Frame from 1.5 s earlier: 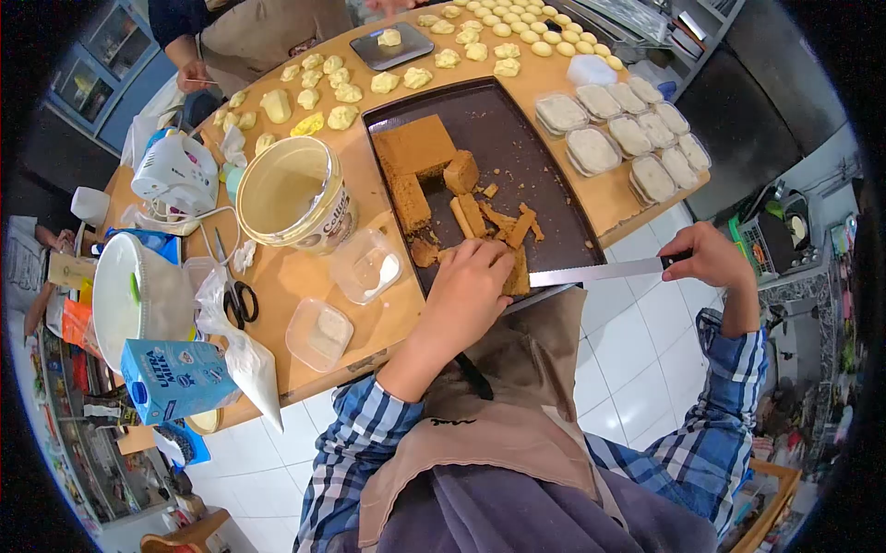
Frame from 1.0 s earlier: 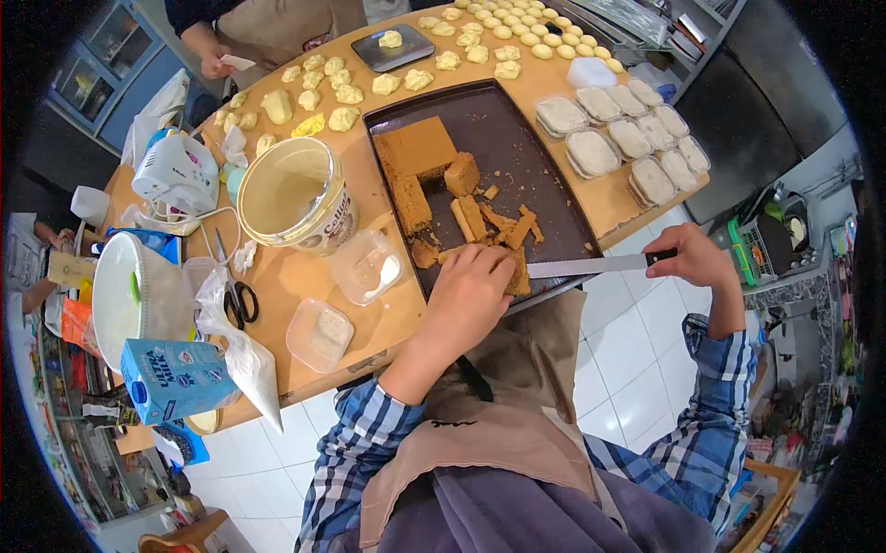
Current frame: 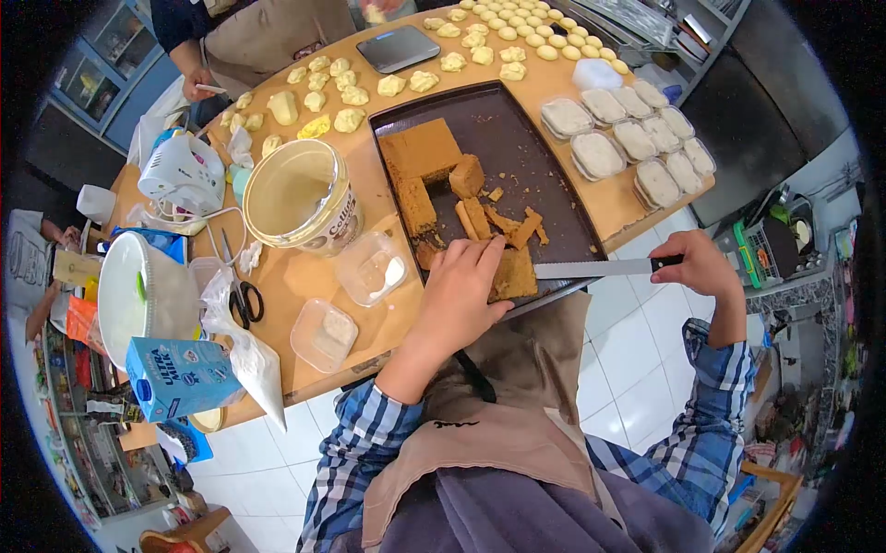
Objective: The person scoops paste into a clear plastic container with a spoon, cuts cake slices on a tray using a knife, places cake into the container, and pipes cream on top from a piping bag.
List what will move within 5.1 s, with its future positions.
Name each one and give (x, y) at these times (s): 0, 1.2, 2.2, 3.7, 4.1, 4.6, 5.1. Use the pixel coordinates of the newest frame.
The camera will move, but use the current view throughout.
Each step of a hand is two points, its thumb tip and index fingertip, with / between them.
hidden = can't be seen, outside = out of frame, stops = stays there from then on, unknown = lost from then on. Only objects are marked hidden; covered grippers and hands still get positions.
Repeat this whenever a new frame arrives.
long serrated knife with black handle: (617, 267) (607, 262) (535, 175) (521, 188) stops
square slice of brown cake: (514, 275) (502, 276) (499, 285) (517, 261) (524, 262) (549, 251) (453, 265)
left hand: (506, 304)/(500, 240) (504, 303)/(489, 230) (494, 282)/(495, 252) (511, 290)/(503, 279) (484, 272)/(478, 265) (462, 319)/(456, 294) (353, 379)/(263, 355)
right hand: (658, 283)/(655, 263) (654, 279)/(657, 253) (573, 222)/(581, 209) (530, 262)/(520, 237) (536, 262)/(528, 236) (562, 251)/(554, 224) (464, 263)/(452, 232)

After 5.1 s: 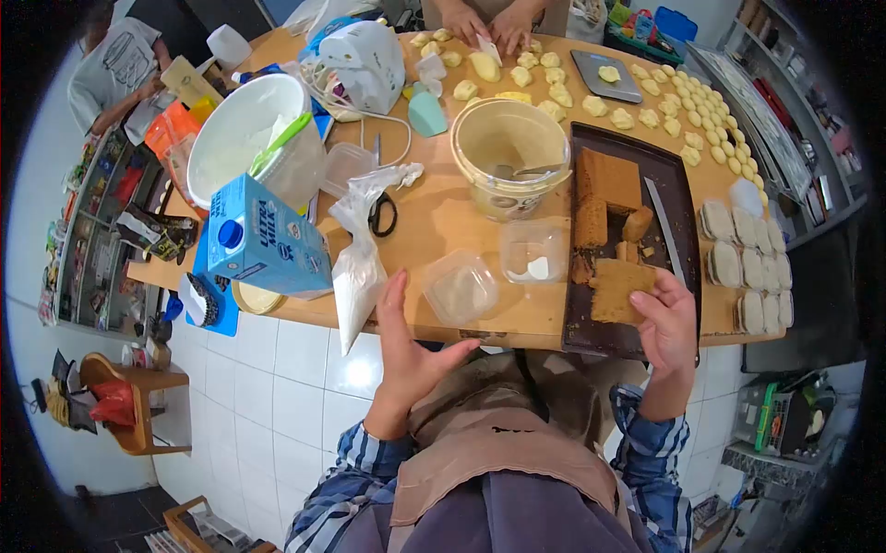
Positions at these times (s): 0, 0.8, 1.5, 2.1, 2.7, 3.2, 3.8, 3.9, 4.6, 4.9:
square slice of brown cake: (623, 292) (453, 286) (450, 288) (450, 288) (453, 287) (457, 288) (450, 291) stops
left hand: (472, 342)/(400, 273) (468, 332)/(410, 260) (468, 330)/(424, 265) (469, 328)/(426, 265) (473, 323)/(428, 263) (477, 330)/(427, 260) (473, 314)/(434, 265) stops
right hand: (635, 296)/(634, 266) (460, 288)/(455, 269) (456, 288)/(446, 262) (457, 287)/(448, 263) (464, 285)/(452, 256) (467, 287)/(455, 260) (471, 287)/(448, 252) (474, 287)/(452, 253) (477, 287)/(453, 254) (464, 288)/(452, 255)

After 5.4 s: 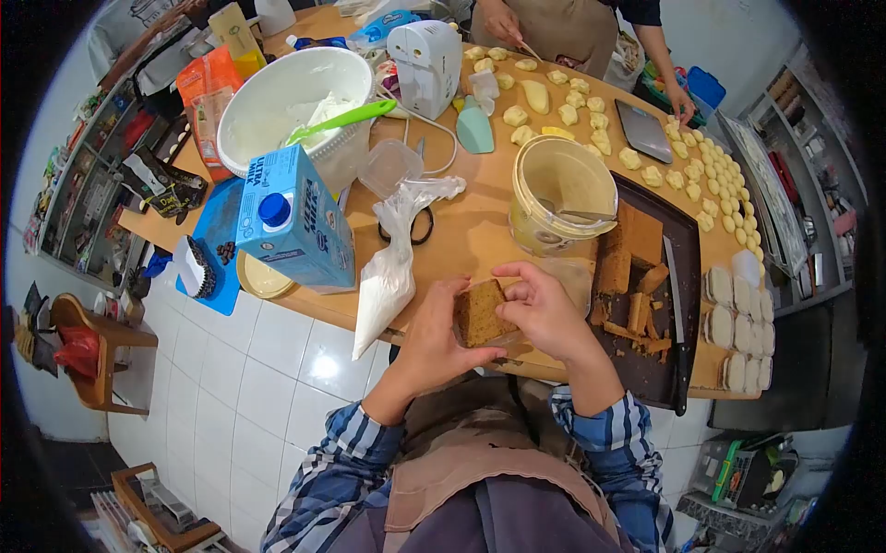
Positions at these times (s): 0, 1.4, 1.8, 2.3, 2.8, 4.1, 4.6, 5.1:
square slice of brown cake: (482, 312) (478, 312) (478, 313) (479, 311) (487, 310) (491, 303) (505, 298) (477, 314)
right hand: (500, 311)/(494, 275) (509, 315)/(491, 271) (509, 313)/(491, 274) (505, 308)/(496, 268) (504, 310)/(501, 267) (508, 300)/(514, 277) (517, 302)/(522, 275) (497, 321)/(494, 308)

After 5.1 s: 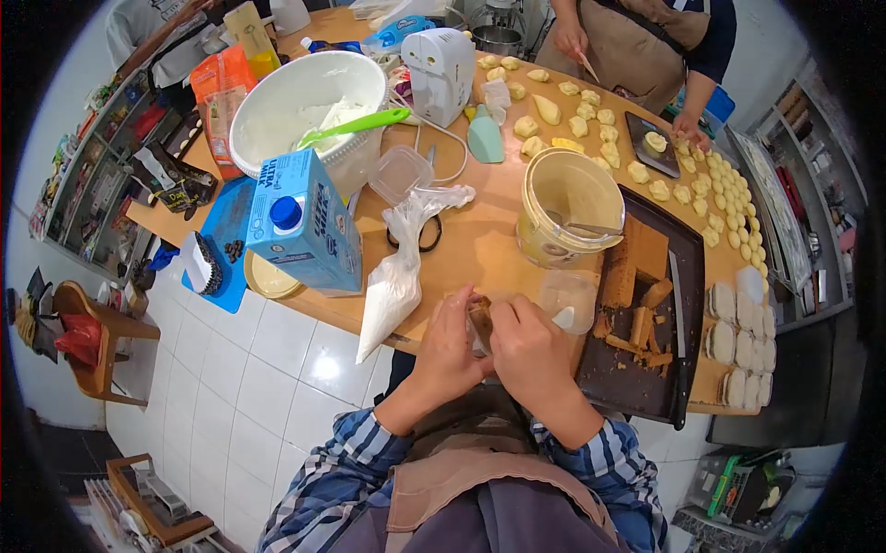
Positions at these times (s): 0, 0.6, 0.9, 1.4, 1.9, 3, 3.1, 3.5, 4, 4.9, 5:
square slice of brown cake: (482, 324) (475, 327) (482, 327) (490, 341) (529, 360) (544, 380) (544, 382) (545, 386) (548, 387) (539, 379) (541, 380)
clear square plastic container: (480, 325) (484, 323) (488, 325) (499, 339) (538, 361) (546, 385) (545, 387) (547, 391) (547, 391) (536, 388) (538, 389)
left hand: (497, 351)/(472, 284) (492, 350)/(464, 288) (493, 355)/(462, 288) (510, 384)/(475, 290) (493, 338)/(556, 318) (505, 325)/(570, 342) (503, 324)/(574, 345) (518, 330)/(578, 351) (520, 330)/(576, 355) (524, 325)/(576, 348) (526, 325)/(576, 352)
right hand: (501, 331)/(499, 318) (481, 345)/(475, 324) (540, 318)/(545, 300) (531, 346)/(531, 323) (600, 385)/(603, 364) (581, 397)/(577, 373) (583, 394)/(573, 374) (585, 393)/(569, 376) (591, 394)/(583, 373) (575, 411)/(574, 388) (563, 414)/(560, 397)

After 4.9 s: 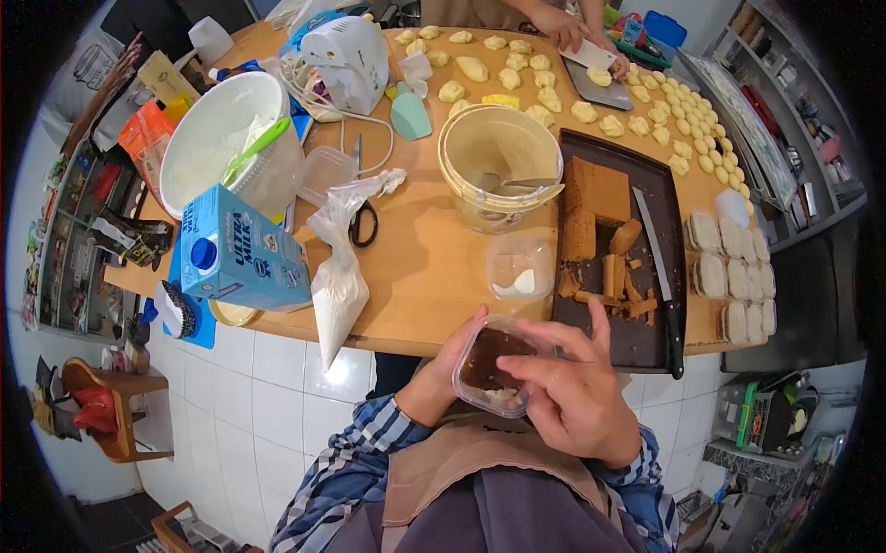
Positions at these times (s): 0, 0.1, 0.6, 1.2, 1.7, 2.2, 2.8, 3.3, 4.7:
square slice of brown cake: (491, 359) (493, 361) (500, 363) (499, 371) (502, 346) (507, 343) (511, 354) (516, 368) (495, 338)
clear square plastic container: (498, 366) (498, 368) (505, 368) (506, 376) (512, 350) (521, 348) (540, 357) (543, 368) (506, 336)
left hand: (473, 301)/(534, 317) (474, 301)/(532, 322) (493, 309)/(544, 332) (496, 317)/(546, 335) (459, 305)/(531, 304) (467, 346)/(519, 289) (537, 410)/(534, 292) (543, 417)/(550, 309) (500, 403)/(510, 275)
right hand: (530, 393)/(520, 369) (520, 397)/(507, 381) (509, 412)/(493, 394) (520, 403)/(502, 373) (588, 384)/(562, 357) (557, 379)/(544, 342) (549, 394)/(593, 324) (532, 415)/(574, 318) (580, 386)/(607, 340)

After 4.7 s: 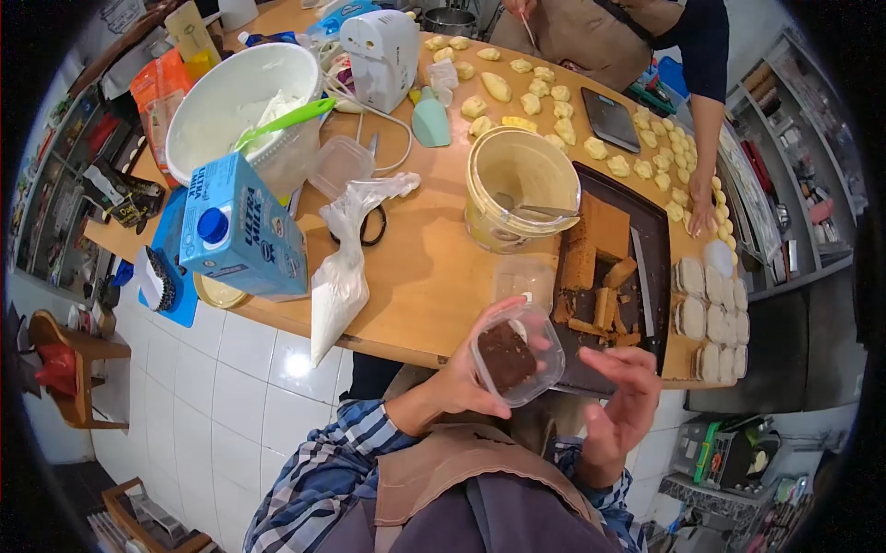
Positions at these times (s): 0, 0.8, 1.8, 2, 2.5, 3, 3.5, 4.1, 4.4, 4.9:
square slice of brown cake: (505, 355) (516, 381) (510, 368) (516, 370) (510, 371) (516, 374) (520, 375) (509, 364) (497, 363) (454, 338)
clear square plastic container: (516, 354) (526, 386) (517, 379) (523, 382) (517, 377) (523, 381) (525, 380) (517, 371) (504, 369) (457, 342)
left hand: (507, 417)/(523, 296) (463, 332)/(543, 328) (452, 311)/(539, 332) (456, 312)/(542, 335) (451, 309)/(540, 336) (462, 312)/(542, 337) (469, 313)/(545, 340) (451, 303)/(536, 329) (444, 302)/(524, 324) (394, 300)/(469, 296)
right hand: (585, 406)/(613, 366) (533, 407)/(544, 384) (500, 427)/(504, 407) (508, 424)/(513, 402) (559, 411)/(566, 377) (536, 404)/(543, 373) (546, 410)/(544, 367) (530, 423)/(529, 398) (597, 405)/(614, 379) (654, 365)/(667, 353)

